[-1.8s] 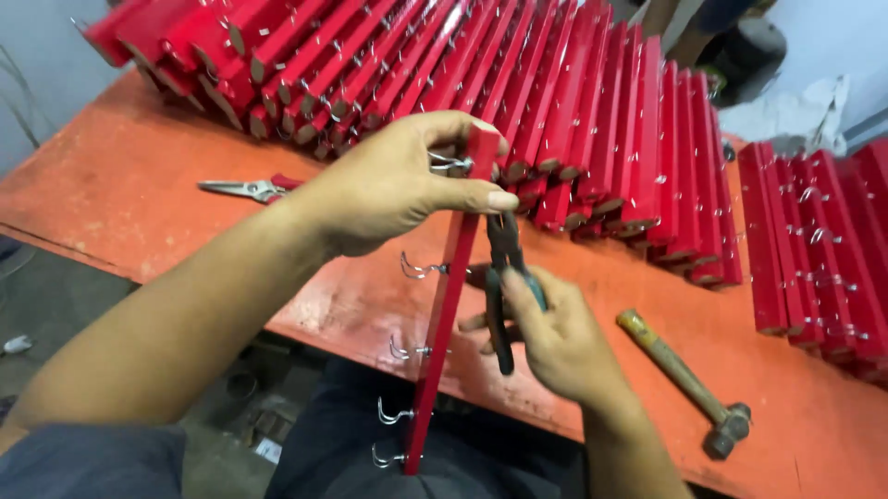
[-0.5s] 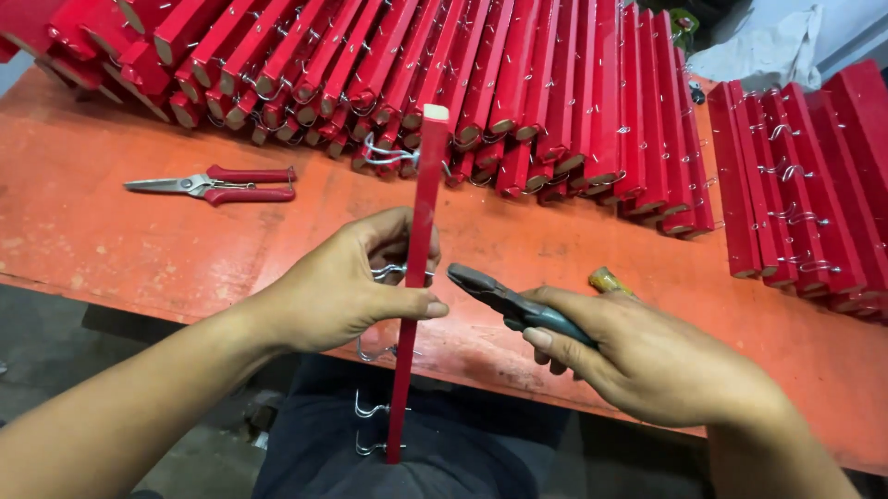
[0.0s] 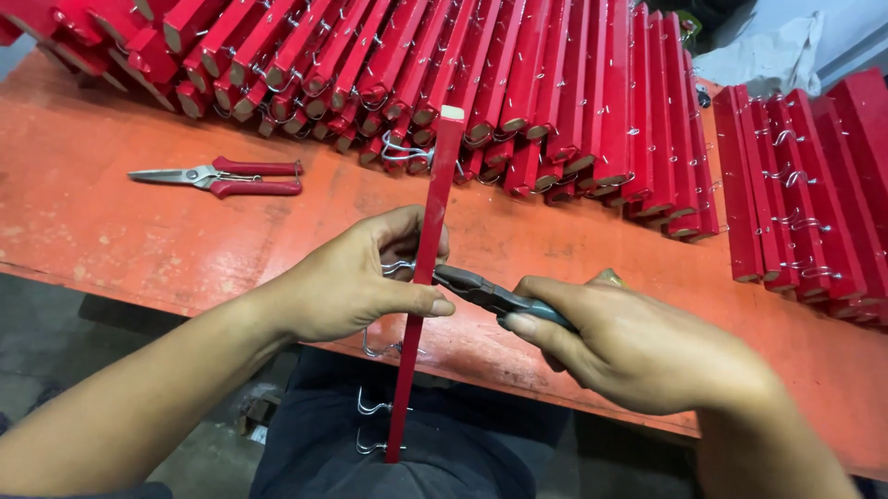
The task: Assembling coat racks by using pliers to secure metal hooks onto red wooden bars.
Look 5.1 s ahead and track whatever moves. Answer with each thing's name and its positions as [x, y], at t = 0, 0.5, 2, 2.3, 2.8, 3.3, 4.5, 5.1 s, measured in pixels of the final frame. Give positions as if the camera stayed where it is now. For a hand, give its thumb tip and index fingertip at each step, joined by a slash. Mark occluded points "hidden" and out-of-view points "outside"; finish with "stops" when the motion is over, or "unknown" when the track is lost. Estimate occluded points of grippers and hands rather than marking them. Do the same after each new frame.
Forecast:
pliers with dark teal handles: [502, 301] [457, 321] [622, 227] [615, 214] [609, 210] [632, 256] [571, 249] [602, 228]
red wooden bar with metal hooks: [422, 281] [419, 272] [608, 197] [598, 192] [586, 183] [583, 180] [550, 154] [545, 204]
left hand: [448, 310]/[446, 257] [447, 282]/[447, 230] [599, 261]/[620, 187] [589, 250]/[615, 176] [594, 244]/[610, 188] [582, 235]/[591, 199] [573, 179]/[569, 139] [505, 180]/[532, 163]
right hand: [519, 321]/[551, 349] [456, 329]/[428, 347] [560, 250]/[579, 247] [560, 245]/[581, 242] [548, 229]/[569, 213] [640, 288]/[634, 269] [564, 251]/[549, 265] [605, 259]/[561, 201]

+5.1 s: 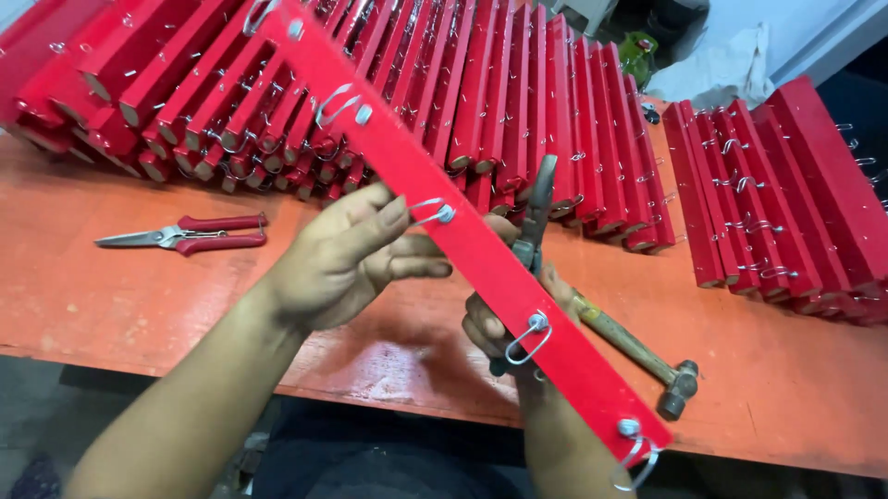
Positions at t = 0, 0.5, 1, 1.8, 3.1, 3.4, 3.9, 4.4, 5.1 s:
pliers with dark teal handles: [527, 252] [546, 271] [544, 306] [426, 322] [501, 358] [490, 345] [438, 361] [466, 354] [454, 361]
red wooden bar with metal hooks: [465, 236] [464, 293] [495, 284] [391, 344] [411, 363] [404, 356] [393, 348] [436, 345] [431, 359]
left hand: [410, 220]/[446, 200] [413, 306]/[452, 302] unknown
right hand: [531, 282]/[490, 230] [508, 341]/[495, 262] [534, 279]/[511, 249] [385, 360]/[393, 348] [515, 371]/[519, 398] [492, 350]/[508, 383] [440, 361]/[420, 378] [418, 392]/[422, 363] [409, 404]/[417, 376]

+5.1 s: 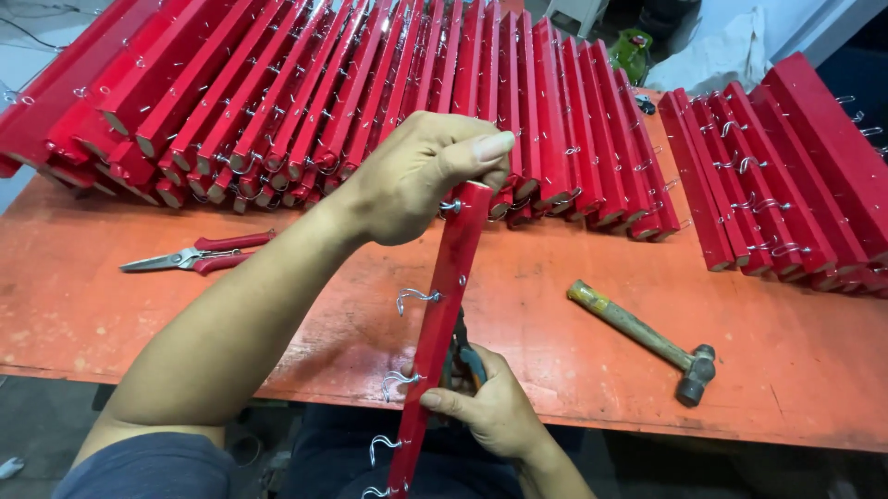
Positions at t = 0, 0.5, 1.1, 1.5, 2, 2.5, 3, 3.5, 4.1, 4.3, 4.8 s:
pliers with dark teal handles: [462, 353] [554, 293] [532, 290] [455, 291] [444, 362] [511, 329] [584, 272] [701, 91] [584, 71] [579, 78] [683, 95]
red wooden bar with metal hooks: [434, 347] [445, 371] [434, 378] [437, 342] [470, 333] [553, 310] [552, 263] [654, 77] [565, 70] [569, 75] [626, 87]
left hand: [503, 143]/[467, 196] [491, 190]/[474, 218] [478, 194]/[467, 219] [453, 173]/[454, 200] [452, 113]/[495, 156] [522, 155]/[546, 150] [556, 183]/[574, 185] [461, 67]/[486, 4] [408, 53]/outside [416, 62]/outside [448, 81]/[488, 9]
right hand: [420, 397]/[427, 371] [561, 312]/[537, 312] [531, 268]/[532, 317] [469, 280]/[440, 317] [467, 351]/[439, 319] [530, 309]/[507, 288] [568, 270]/[580, 233] [646, 118]/[682, 139] [560, 94]/[588, 101] [557, 93]/[583, 103] [664, 111]/[685, 102]

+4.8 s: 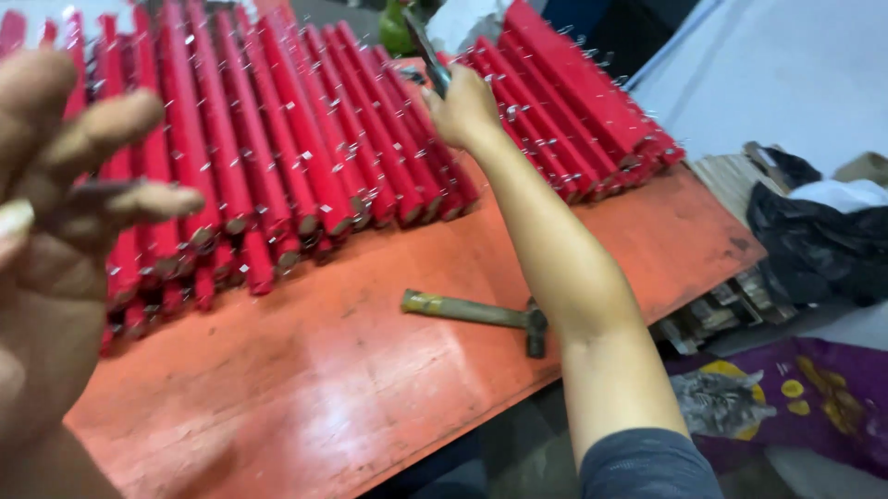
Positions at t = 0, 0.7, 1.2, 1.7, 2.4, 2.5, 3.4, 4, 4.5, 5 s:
pliers with dark teal handles: [436, 69] [638, 93] [621, 97] [628, 89] [676, 112] [673, 128] [514, 147] [329, 237] [253, 349] [227, 385]
red wooden bar with metal hooks: hidden [615, 96] [619, 96] [608, 92] [560, 44] [548, 57] [424, 141] [273, 375] [212, 463] [177, 490]
left hand: [24, 214]/[46, 81] [481, 158]/[526, 93] [547, 132]/[545, 110] [541, 164]/[528, 155] [559, 141]/[560, 72] [555, 139]/[564, 66] [358, 222]/[324, 241] [19, 263]/[99, 239] [46, 285]/[109, 271] [91, 368]/[128, 313]
right hand: [425, 90]/[441, 74] [631, 117]/[640, 115] [619, 121]/[626, 109] [626, 115]/[633, 102] [675, 113]/[685, 101] [670, 120]/[687, 110] [478, 131]/[482, 154] [256, 287]/[270, 268] [187, 447]/[206, 393] [165, 488]/[187, 434]

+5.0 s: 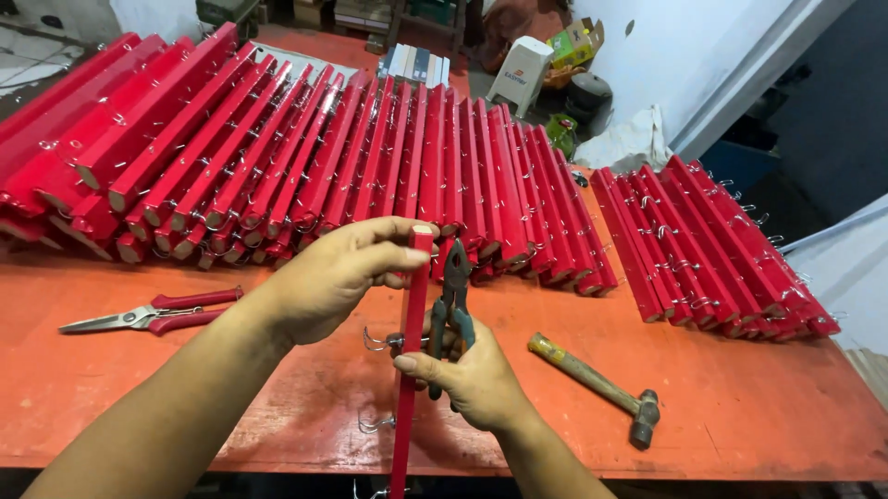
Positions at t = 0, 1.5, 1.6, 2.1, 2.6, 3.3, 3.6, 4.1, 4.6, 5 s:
pliers with dark teal handles: [451, 313] [501, 286] [497, 287] [438, 339] [450, 336] [452, 329] [474, 338] [473, 363] [447, 390] [440, 400]
red wooden bar with metal hooks: [409, 360] [401, 379] [399, 378] [397, 382] [409, 386] [409, 377] [389, 371] [391, 377] [385, 376] [399, 371]
left hand: [424, 256]/[442, 238] [438, 301]/[433, 254] [437, 298]/[431, 253] [430, 296]/[432, 245] [433, 273]/[423, 218] [430, 362]/[437, 310] [407, 361]/[410, 310] [418, 373]/[415, 328] [410, 368]/[408, 325] [426, 348]/[422, 310]
right hand: [398, 358]/[407, 337] [507, 298]/[510, 319] [498, 296]/[517, 323] [452, 315]/[428, 385] [414, 377]/[425, 346] [409, 378]/[421, 333] [476, 354]/[464, 367] [483, 380]/[486, 392] [451, 376]/[461, 432] [442, 399]/[417, 417]

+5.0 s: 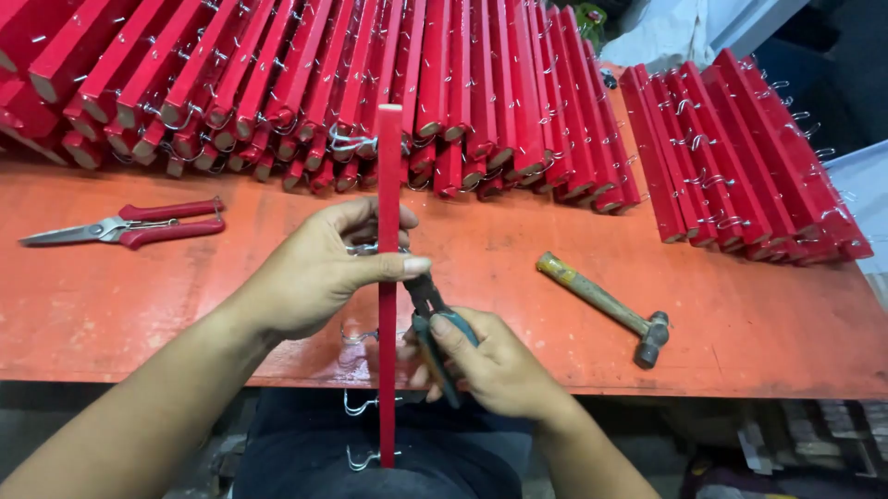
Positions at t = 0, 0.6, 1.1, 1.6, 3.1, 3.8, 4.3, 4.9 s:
pliers with dark teal handles: [436, 322] [488, 218] [510, 172] [497, 170] [458, 218] [494, 193] [526, 171] [521, 175]
red wooden bar with metal hooks: [388, 291] [442, 217] [472, 168] [429, 162] [381, 161] [402, 152] [452, 177] [475, 175]
left hand: [419, 267]/[414, 224] [484, 97]/[472, 65] [460, 227]/[463, 159] [452, 218]/[453, 163] [419, 201]/[407, 150] [381, 99]/[413, 88] [410, 145]/[425, 144] [399, 223]/[436, 240]
right hand: [437, 321]/[411, 338] [436, 271]/[457, 238] [447, 218]/[472, 196] [457, 212]/[460, 174] [464, 214]/[466, 255] [472, 217]/[465, 198] [502, 179]/[476, 138] [510, 137]/[503, 124]

